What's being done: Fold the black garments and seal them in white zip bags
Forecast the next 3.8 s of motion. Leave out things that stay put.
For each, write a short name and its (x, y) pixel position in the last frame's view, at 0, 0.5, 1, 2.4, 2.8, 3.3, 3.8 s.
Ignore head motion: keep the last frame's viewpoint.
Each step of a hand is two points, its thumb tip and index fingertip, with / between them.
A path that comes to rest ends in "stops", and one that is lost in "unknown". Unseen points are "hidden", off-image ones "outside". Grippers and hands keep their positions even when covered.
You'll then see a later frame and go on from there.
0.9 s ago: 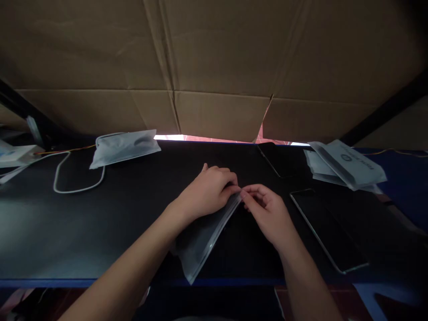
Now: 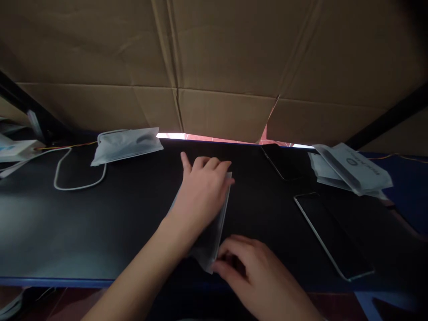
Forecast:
frosted white zip bag with barcode label: (207, 234) (129, 211) (125, 219) (211, 216) (209, 217) (206, 221) (220, 237)
black garment: (207, 235) (136, 209) (135, 219) (216, 211) (213, 214) (211, 219) (225, 235)
left hand: (229, 178)/(231, 170) (193, 219)/(190, 199) (242, 242)/(237, 207) (214, 254)/(237, 227) (204, 264)/(233, 251) (199, 277)/(227, 260) (217, 295)/(244, 274)
right hand: (220, 261)/(216, 272) (243, 237)/(239, 209) unknown

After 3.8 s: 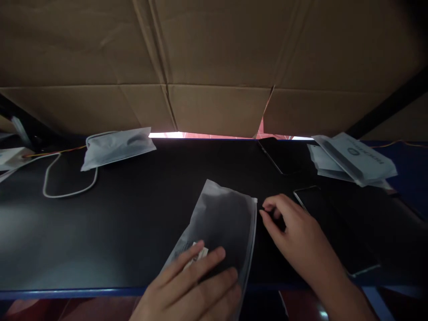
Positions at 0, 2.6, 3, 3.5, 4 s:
frosted white zip bag with barcode label: (215, 239) (109, 222) stops
black garment: (221, 236) (210, 232) (222, 230) (220, 229) (227, 238)
left hand: (212, 300)/(242, 277) (118, 211)/(122, 201) (189, 202)/(196, 199) (200, 203)/(198, 176) (215, 242)/(215, 225)
right hand: (265, 212)/(263, 213) (295, 194)/(296, 198) (272, 196)/(270, 191) (262, 217)/(257, 202) unknown

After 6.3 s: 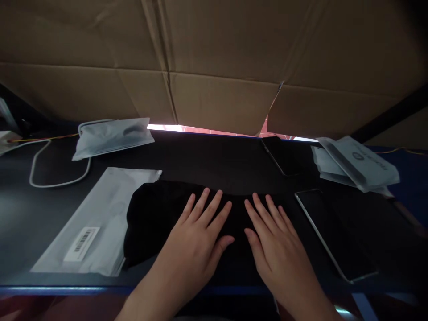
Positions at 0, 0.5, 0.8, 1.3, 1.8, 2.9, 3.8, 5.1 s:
frosted white zip bag with barcode label: (102, 216) (102, 216) (102, 216) (102, 216) (102, 216) (102, 216) (169, 202) (191, 192)
black garment: (214, 227) (208, 228) (246, 222) (243, 228) (230, 232) (253, 231) (241, 235) (259, 235)
left hand: (226, 233)/(230, 203) (145, 205)/(135, 216) (240, 221)/(238, 226) (242, 231)/(240, 198) (202, 214)/(192, 200) (256, 237)/(251, 202) (179, 221)/(180, 226) (199, 214)/(200, 220)
right hand: (246, 231)/(244, 202) (246, 229)/(245, 202) (252, 231)/(245, 207) (256, 233)/(251, 206) (253, 233)/(248, 206) (256, 231)/(251, 202) (257, 244)/(244, 219) (264, 235)/(255, 216)

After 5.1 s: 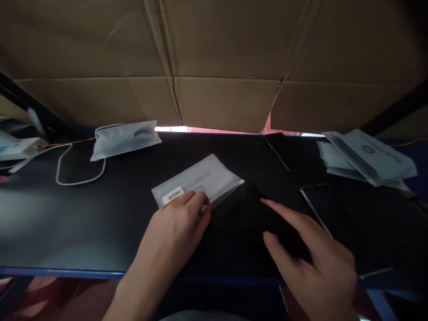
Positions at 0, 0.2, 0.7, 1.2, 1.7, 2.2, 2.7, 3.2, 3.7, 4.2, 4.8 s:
frosted white zip bag with barcode label: (197, 187) (197, 198) (202, 199) (192, 210) (191, 205) (189, 206) (186, 193) (185, 192) (188, 196) (187, 191) (201, 192)
black garment: (261, 223) (240, 219) (250, 206) (238, 209) (238, 203) (234, 207) (224, 226) (230, 228) (209, 232) (245, 227) (241, 220)
left hand: (204, 206)/(206, 212) (211, 213)/(215, 219) (220, 210)/(225, 218) (211, 233)/(219, 198) (199, 227)/(208, 195) (209, 226)/(212, 190) (190, 217)/(204, 201) (182, 219)/(199, 187) (176, 203)/(177, 171) (191, 212)/(198, 179) (202, 217)/(214, 189)
right hand: (266, 224)/(257, 205) (240, 229)/(232, 207) (225, 231)/(216, 216) (214, 256)/(201, 238) (213, 223)/(209, 200) (209, 239)/(188, 226) (208, 262)/(209, 210) (244, 245)/(222, 207) (208, 249)/(193, 214) (253, 236)/(231, 191) (223, 218)/(213, 213)

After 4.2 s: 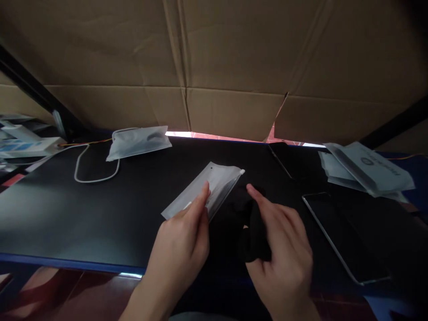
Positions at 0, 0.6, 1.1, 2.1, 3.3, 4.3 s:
frosted white zip bag with barcode label: (203, 193) (214, 193) (205, 204) (204, 207) (201, 234) (207, 242)
black garment: (253, 227) (247, 221) (244, 219) (237, 208) (223, 238) (218, 251)
left hand: (202, 212)/(209, 183) (213, 217)/(223, 192) (212, 211)/(224, 202) (223, 239)/(223, 198) (219, 238)/(223, 194) (223, 225)/(231, 189)
right hand: (258, 236)/(242, 194) (229, 220)/(220, 216) (216, 256)/(203, 226) (209, 243)/(202, 225) (239, 253)/(224, 232) (225, 261)/(216, 253)

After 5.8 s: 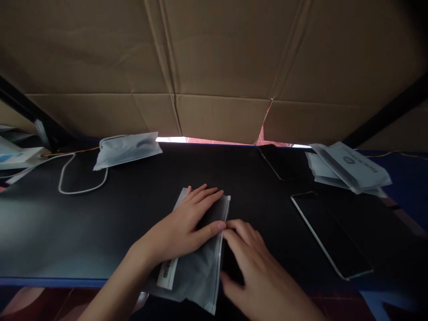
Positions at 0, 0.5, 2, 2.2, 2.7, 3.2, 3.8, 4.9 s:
frosted white zip bag with barcode label: (193, 248) (190, 253) (125, 224) (125, 224) (143, 216) (203, 218) (205, 218) hidden
black garment: (199, 256) (196, 255) (132, 224) (132, 224) (148, 210) (212, 216) (209, 214) hidden
left hand: (225, 223)/(223, 193) (222, 193)/(224, 202) (235, 237)/(234, 204) (230, 237)/(232, 205) (151, 215)/(152, 187) (208, 237)/(218, 202) (203, 263)/(224, 249) unknown
right hand: (230, 262)/(216, 240) (225, 195)/(224, 204) (243, 235)/(234, 209) (243, 235)/(234, 209) (240, 236)/(234, 210) (241, 236)/(234, 211) (229, 266)/(216, 266) (254, 203)/(248, 198)

